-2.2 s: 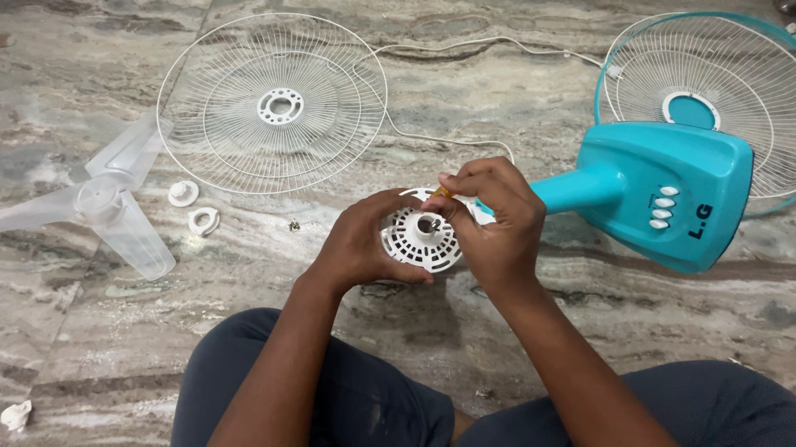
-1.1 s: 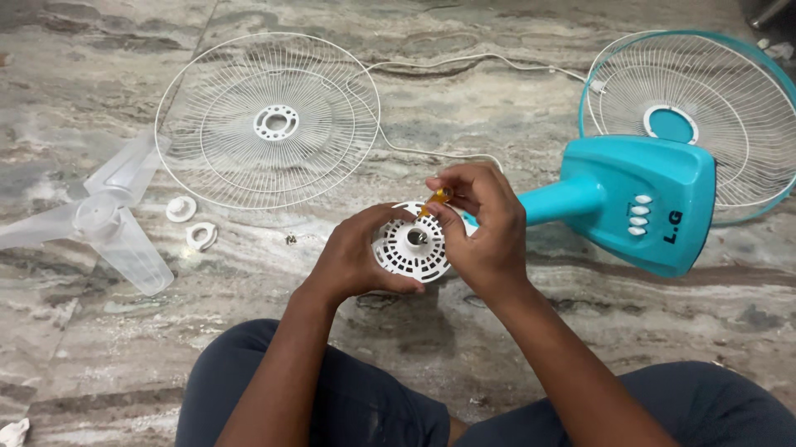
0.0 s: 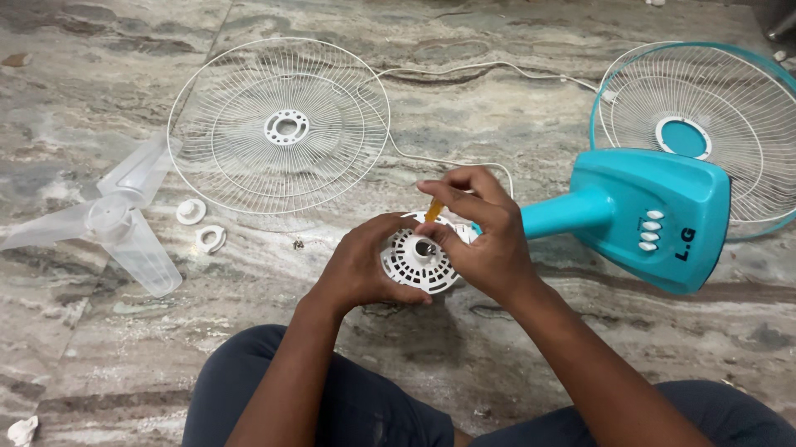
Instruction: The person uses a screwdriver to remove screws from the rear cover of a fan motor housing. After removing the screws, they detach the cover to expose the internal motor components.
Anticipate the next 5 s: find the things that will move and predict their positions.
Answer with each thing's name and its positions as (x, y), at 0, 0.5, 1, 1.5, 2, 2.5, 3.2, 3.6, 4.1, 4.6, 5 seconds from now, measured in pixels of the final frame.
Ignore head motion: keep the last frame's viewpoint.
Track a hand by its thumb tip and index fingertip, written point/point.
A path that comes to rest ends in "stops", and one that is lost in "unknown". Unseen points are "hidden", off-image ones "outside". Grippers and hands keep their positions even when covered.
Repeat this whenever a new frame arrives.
yellow-handled screwdriver: (434, 210) (442, 205) (475, 217) (469, 230) (468, 230) (470, 230) (470, 230) (470, 231) (471, 231) (472, 231) (489, 217)
left hand: (426, 303)/(416, 224) (428, 306)/(418, 226) (411, 231)/(421, 219) (416, 236)/(418, 231) (422, 229)/(418, 221) (370, 191)/(368, 201) (286, 243)/(286, 239) (289, 242)/(287, 238) (291, 245)/(288, 239) (289, 242)/(288, 237) (308, 218)/(307, 208)
right hand: (424, 233)/(422, 187) (448, 211)/(437, 165) (452, 225)/(460, 207) (451, 244)/(463, 230) (451, 243)/(464, 228) (453, 242)/(464, 229) (453, 238)/(463, 229) (451, 242)/(465, 232) (453, 240)/(465, 231) (454, 242)/(466, 232) (475, 229)/(470, 214)

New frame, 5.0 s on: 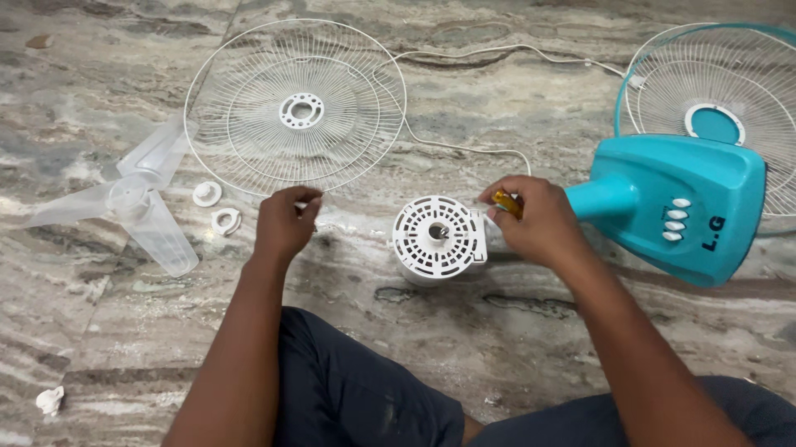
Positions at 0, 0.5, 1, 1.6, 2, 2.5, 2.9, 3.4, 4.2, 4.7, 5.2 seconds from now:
yellow-handled screwdriver: (506, 202) (510, 228) (498, 219) stops
left hand: (322, 202)/(320, 192) (449, 299)/(435, 175) (443, 284)/(423, 172) (444, 282)/(421, 173) (444, 283)/(422, 174) (449, 279)/(410, 174) (447, 276)/(412, 177) (440, 280)/(414, 170) (433, 257)/(400, 173) (417, 240)/(406, 229) (412, 235)/(407, 222)
right hand: (492, 214)/(487, 199) (495, 262)/(475, 197) (469, 265)/(473, 201) (460, 263)/(474, 200) (468, 251)/(473, 205) (465, 256)/(474, 203) (466, 251)/(473, 211) (466, 255)/(473, 215) (461, 267)/(475, 208) stops

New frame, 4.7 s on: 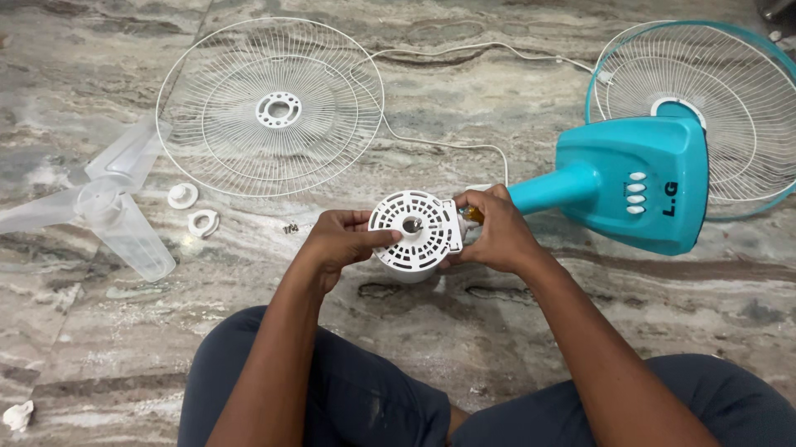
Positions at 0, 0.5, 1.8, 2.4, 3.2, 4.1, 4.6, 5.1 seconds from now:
yellow-handled screwdriver: (473, 215) (473, 215) (470, 218) (464, 218) (447, 199) (473, 153) (439, 183) (442, 181)
teal table fan body: (578, 183) (580, 185) (579, 183) (581, 185) (586, 191) (594, 199) stops
round white slotted motor cover: (412, 231) (413, 231) (411, 234) (411, 234) (418, 242) (427, 254) stops
left hand: (396, 239)/(386, 228) (392, 234)/(387, 220) (388, 216)/(385, 209) (409, 282)/(394, 200) (411, 291)/(405, 203) (392, 229)/(405, 214) (392, 223)/(406, 212) (393, 221)/(406, 211)
right hand: (443, 268)/(455, 207) (444, 268)/(453, 209) (440, 272)/(444, 205) (443, 274)/(445, 207) (411, 227)/(432, 219) (452, 162)/(449, 149) (430, 174)/(446, 166) (433, 171)/(448, 165)

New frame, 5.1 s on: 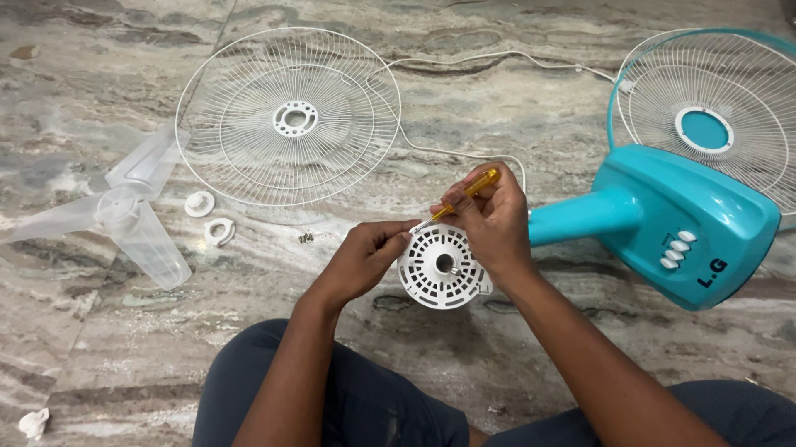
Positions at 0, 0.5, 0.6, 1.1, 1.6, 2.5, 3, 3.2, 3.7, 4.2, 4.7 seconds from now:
yellow-handled screwdriver: (460, 197) (457, 201) (458, 201) (461, 198) (459, 211) (448, 218) (500, 190) (509, 185) (494, 163) (462, 192) (461, 195)
round white slotted motor cover: (442, 266) (441, 264) (442, 264) (440, 245) (439, 238) (438, 235) (440, 236) (439, 236) (440, 246) stops
left hand: (409, 237)/(422, 226) (410, 247)/(424, 223) (411, 247)/(424, 224) (403, 230)/(405, 255) (404, 227)/(411, 255) (392, 225)/(411, 251) (392, 225)/(409, 249) (392, 224)/(401, 253) (402, 228)/(397, 259) (411, 231)/(407, 220) (415, 224)/(411, 235)
right hand: (451, 189)/(466, 182) (444, 195)/(462, 188) (444, 196)/(463, 190) (449, 194)/(463, 190) (444, 204)/(460, 197) (424, 225)/(442, 216) (505, 167)/(506, 169) (465, 189)/(479, 186) (475, 169)/(472, 160) (451, 190)/(457, 183) (449, 190)/(457, 187)

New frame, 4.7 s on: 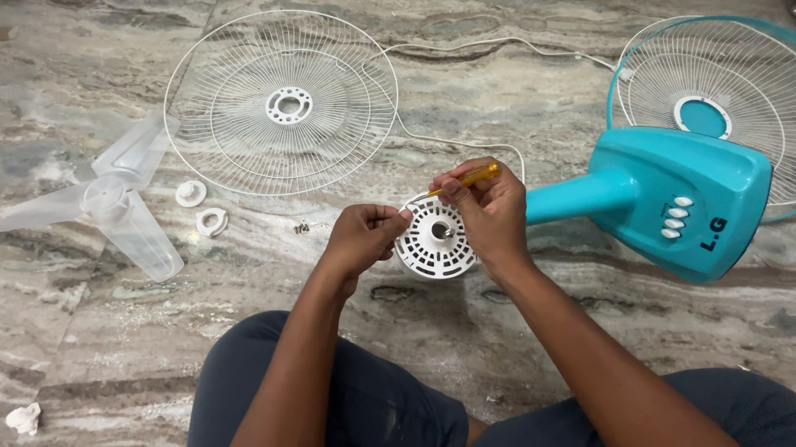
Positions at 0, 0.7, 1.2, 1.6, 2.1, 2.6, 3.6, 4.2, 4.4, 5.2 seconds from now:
yellow-handled screwdriver: (458, 183) (458, 185) (505, 141) (460, 172) (435, 198) (461, 176) (394, 169) (374, 192) (374, 191) (375, 155)
teal table fan body: (617, 190) (617, 188) (617, 195) (615, 196) (624, 216) (623, 198) (621, 202) (622, 198) stops
round white slotted motor cover: (438, 236) (439, 235) (440, 240) (439, 250) (451, 273) (440, 240) (439, 247) (441, 247) (441, 247) (440, 240)
left hand: (411, 213)/(408, 224) (407, 216)/(412, 228) (408, 220)/(407, 227) (382, 239)/(398, 208) (418, 322)/(433, 228) (417, 285)/(416, 202) (436, 290)/(428, 223) (436, 287)/(434, 226) (438, 281)/(431, 234) (439, 284)/(426, 218)
right hand: (446, 178)/(454, 175) (440, 181)/(448, 182) (482, 148)/(481, 147) (432, 252)/(451, 171) (428, 280)/(435, 214) (438, 195)/(451, 186) (383, 179)/(410, 183) (364, 210)/(392, 204) (365, 207)/(393, 205) (362, 166)/(391, 179)

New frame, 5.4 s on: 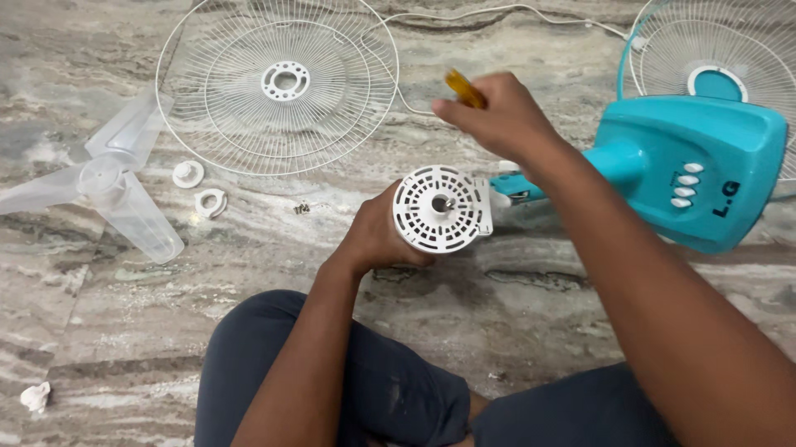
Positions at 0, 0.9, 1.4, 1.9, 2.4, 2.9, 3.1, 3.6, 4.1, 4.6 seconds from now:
yellow-handled screwdriver: (466, 91) (500, 198) (500, 196) (499, 199) (499, 199) (497, 200) (495, 201) (493, 204) (491, 203) (484, 201)
teal table fan body: (623, 165) (621, 162) (617, 157) (620, 157) (621, 159) (615, 161) (612, 159) (614, 160) (612, 163) (601, 159)
round white slotted motor cover: (439, 209) (434, 210) (431, 204) (431, 206) (430, 205) (428, 206) (427, 207) (425, 213) (424, 213) (414, 219)
left hand: (433, 258)/(425, 184) (441, 255)/(424, 171) (446, 243)/(419, 167) (450, 256)/(415, 166) (444, 255)/(419, 169) (380, 167)/(392, 184) (385, 150)/(388, 193) (420, 192)/(399, 205) (419, 193)/(393, 198) (408, 203)/(377, 187)
right hand: (438, 112)/(470, 131) (462, 233)/(468, 186) (464, 228)/(465, 179) (462, 230)/(460, 192) (463, 226)/(460, 182) (459, 231)/(460, 186) (458, 231)/(459, 189) (455, 231)/(454, 193) (451, 228)/(454, 186) (444, 232)/(445, 189)

